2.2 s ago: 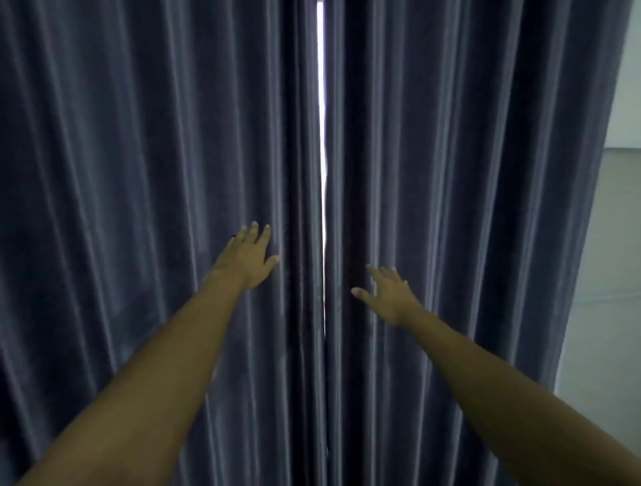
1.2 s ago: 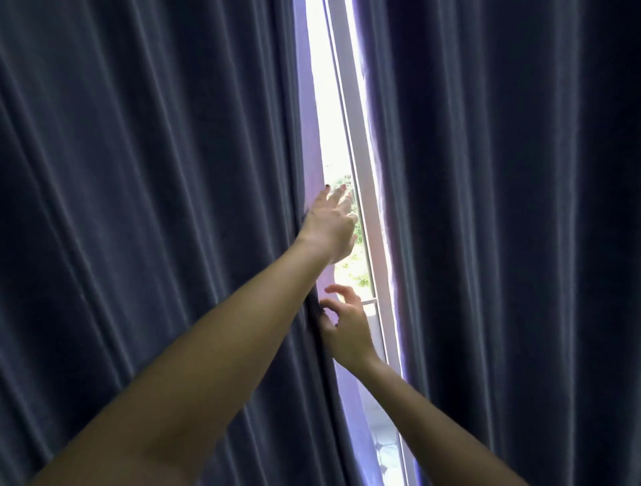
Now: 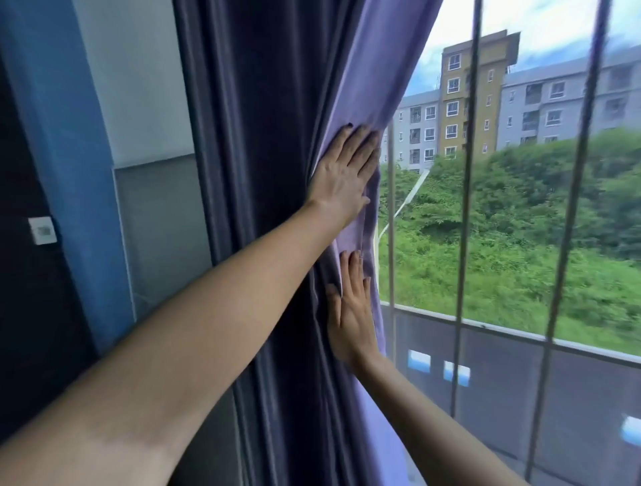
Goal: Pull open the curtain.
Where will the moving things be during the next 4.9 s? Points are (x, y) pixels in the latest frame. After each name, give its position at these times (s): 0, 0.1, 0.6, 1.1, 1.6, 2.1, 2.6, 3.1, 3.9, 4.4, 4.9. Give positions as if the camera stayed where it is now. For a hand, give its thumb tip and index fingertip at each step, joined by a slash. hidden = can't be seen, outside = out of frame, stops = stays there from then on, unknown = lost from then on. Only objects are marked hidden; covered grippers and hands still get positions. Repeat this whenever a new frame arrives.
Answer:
purple satin curtain panel: (290, 180) (277, 178) (243, 228) (235, 231) (247, 242) (283, 191) (283, 191) hidden hidden hidden hidden
left hand: (377, 191)/(384, 137) (350, 194)/(356, 143) (266, 198)/(268, 158) (242, 201)/(242, 165) (248, 212)/(246, 176) (318, 173)/(311, 175) (497, 148)/(476, 151) outside unknown
right hand: (335, 285)/(347, 253) (309, 281)/(322, 250) (235, 264)/(248, 241) (214, 265)/(225, 243) (217, 271)/(232, 250) (277, 260)/(292, 287) (496, 268)/(515, 303) outside outside unknown

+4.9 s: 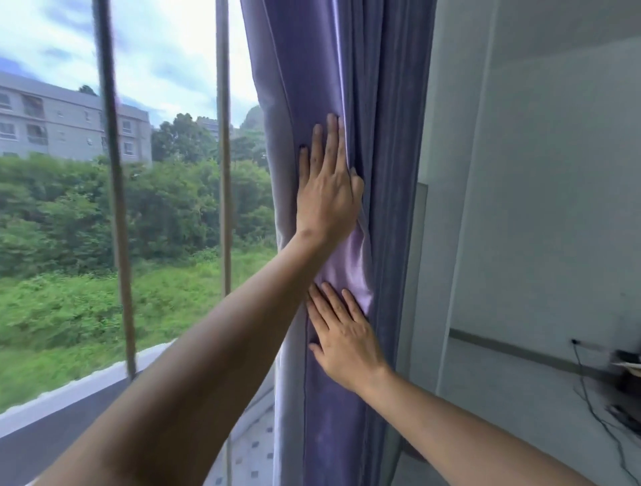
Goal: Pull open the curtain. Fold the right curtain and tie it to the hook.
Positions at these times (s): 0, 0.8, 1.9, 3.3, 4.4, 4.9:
purple satin curtain panel: (346, 246) (405, 239) (430, 261) (471, 288) (420, 285) (386, 302)
left hand: (347, 172)/(333, 121) (412, 184)/(405, 152) (411, 201)/(402, 172) (346, 313)/(312, 284) (337, 318)/(329, 314) (333, 375)/(343, 355)
right hand: (312, 345)/(312, 294) (384, 319)/(383, 281) (400, 341)/(394, 305) (427, 360)/(411, 327) (364, 310)/(359, 283) (360, 393)/(350, 381)

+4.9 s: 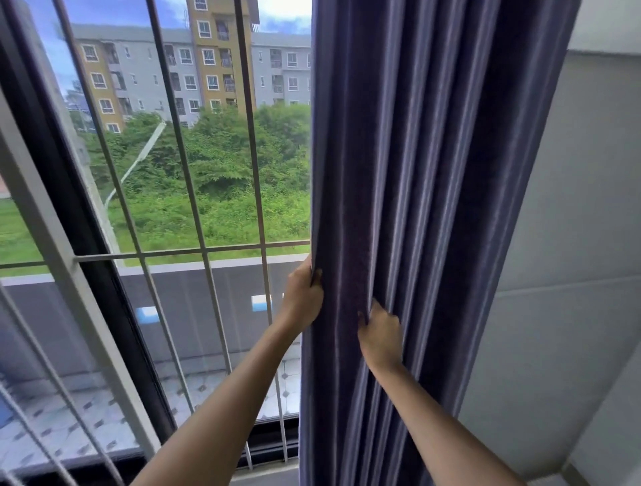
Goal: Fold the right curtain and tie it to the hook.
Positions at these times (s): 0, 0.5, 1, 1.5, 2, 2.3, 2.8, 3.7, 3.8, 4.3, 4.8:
purple satin curtain panel: (411, 230) (409, 236) (412, 244) (411, 213) (408, 228) (407, 229) (411, 231) (415, 240) (417, 242) (417, 243) (415, 218)
left hand: (313, 272)/(331, 262) (320, 253)/(323, 240) (337, 262)/(334, 280) (327, 258)/(326, 275) (327, 259)/(327, 273) (328, 259)/(321, 278) (343, 253)/(337, 248) (375, 251)/(343, 217) (364, 245)/(349, 229) (374, 248)/(353, 237) (337, 250)/(335, 257)
right hand: (364, 312)/(361, 298) (336, 397)/(330, 371) (345, 391)/(338, 363) (381, 212)/(396, 186) (378, 196)/(396, 174) (370, 261)/(366, 240) (354, 341)/(346, 329) (352, 367)/(343, 366) (352, 367)/(343, 367) (357, 374)/(349, 379) (370, 256)/(372, 232)

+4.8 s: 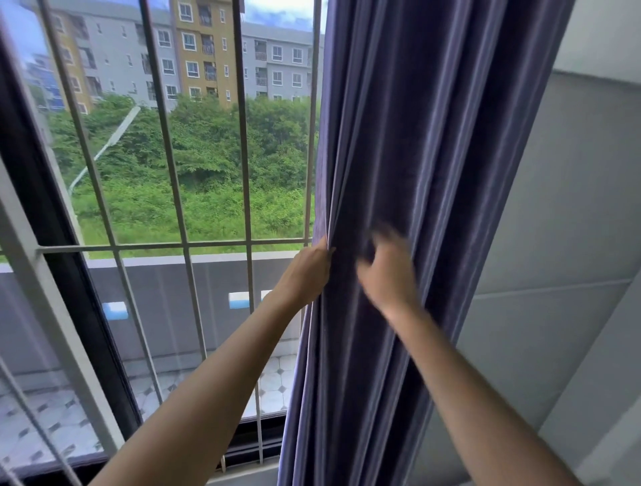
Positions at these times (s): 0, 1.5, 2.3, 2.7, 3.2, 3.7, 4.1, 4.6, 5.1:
purple satin curtain panel: (406, 220) (408, 226) (406, 225) (403, 228) (407, 229) (393, 246) (398, 256) (400, 261) (405, 249)
left hand: (326, 249)/(324, 256) (370, 252)/(362, 238) (341, 257)/(344, 249) (342, 257)/(345, 248) (342, 258)/(347, 248) (348, 254)/(351, 247) (365, 256)/(364, 244) (363, 269)/(355, 242) (349, 269)/(352, 248)
right hand: (360, 256)/(362, 233) (341, 355)/(331, 353) (336, 382)/(337, 362) (424, 176)/(441, 141) (384, 277)/(384, 278) (354, 349)/(348, 343) (354, 347)/(348, 336) (354, 355)/(347, 350) (399, 293)/(421, 257)

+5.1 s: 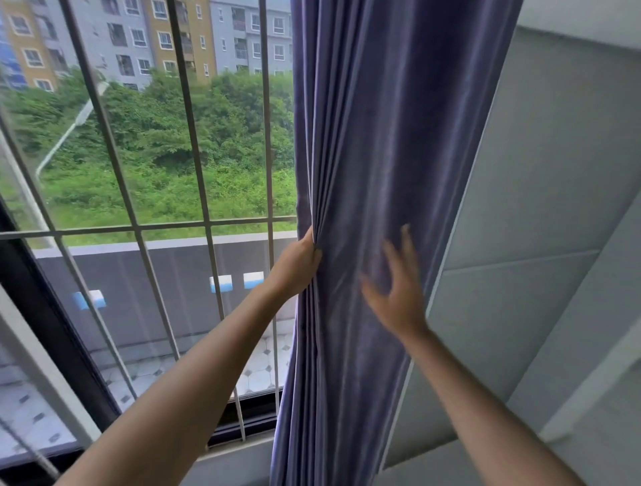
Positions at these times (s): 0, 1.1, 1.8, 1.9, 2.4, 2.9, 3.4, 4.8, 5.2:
purple satin curtain panel: (371, 225) (341, 216) (340, 220) (338, 219) (339, 220) (345, 225) (343, 234) (352, 236) (361, 234)
left hand: (313, 248)/(317, 226) (318, 253)/(327, 227) (335, 244)/(340, 235) (336, 244)/(340, 235) (341, 265)/(340, 247) (326, 266)/(340, 247) (333, 265)/(342, 258) (345, 291)/(338, 265) (348, 305)/(339, 284)
right hand: (363, 272)/(386, 234) (350, 277)/(341, 271) (335, 337)/(330, 332) (333, 336)/(330, 332) (331, 336)/(327, 332) (301, 324)/(345, 299) (331, 353)/(333, 350) (343, 340)/(343, 330) (348, 349)/(346, 337)

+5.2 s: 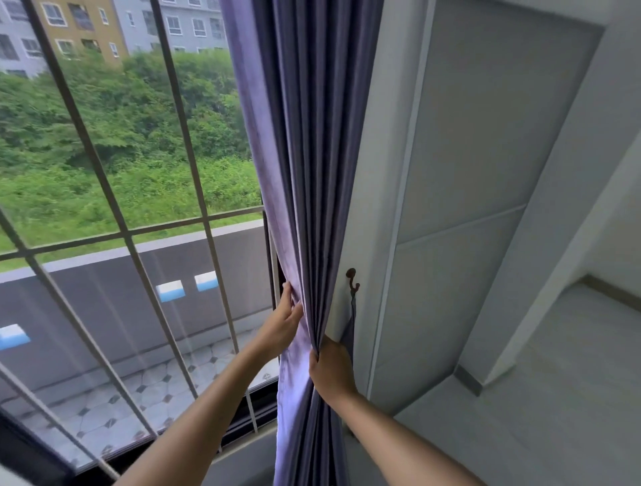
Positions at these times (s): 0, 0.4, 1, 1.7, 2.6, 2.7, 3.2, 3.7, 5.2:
purple satin curtain panel: (311, 220) (321, 230) (321, 232) (324, 231) (315, 235) (319, 232) (320, 225) (319, 229) (308, 228)
left hand: (307, 298)/(294, 277) (309, 321)/(325, 302) (329, 327)/(338, 306) (332, 331)/(340, 313) (337, 295)/(293, 265) (345, 297)/(295, 263) (334, 314)/(295, 269) (329, 285)/(310, 289) (321, 275)/(310, 279)
right hand: (313, 343)/(310, 331) (317, 348)/(315, 347) (310, 334)/(321, 355) (313, 338)/(319, 324) (313, 332)/(317, 327) (313, 333)/(317, 324) (326, 337)/(322, 333) (322, 335)/(318, 337) (318, 318)/(317, 318)

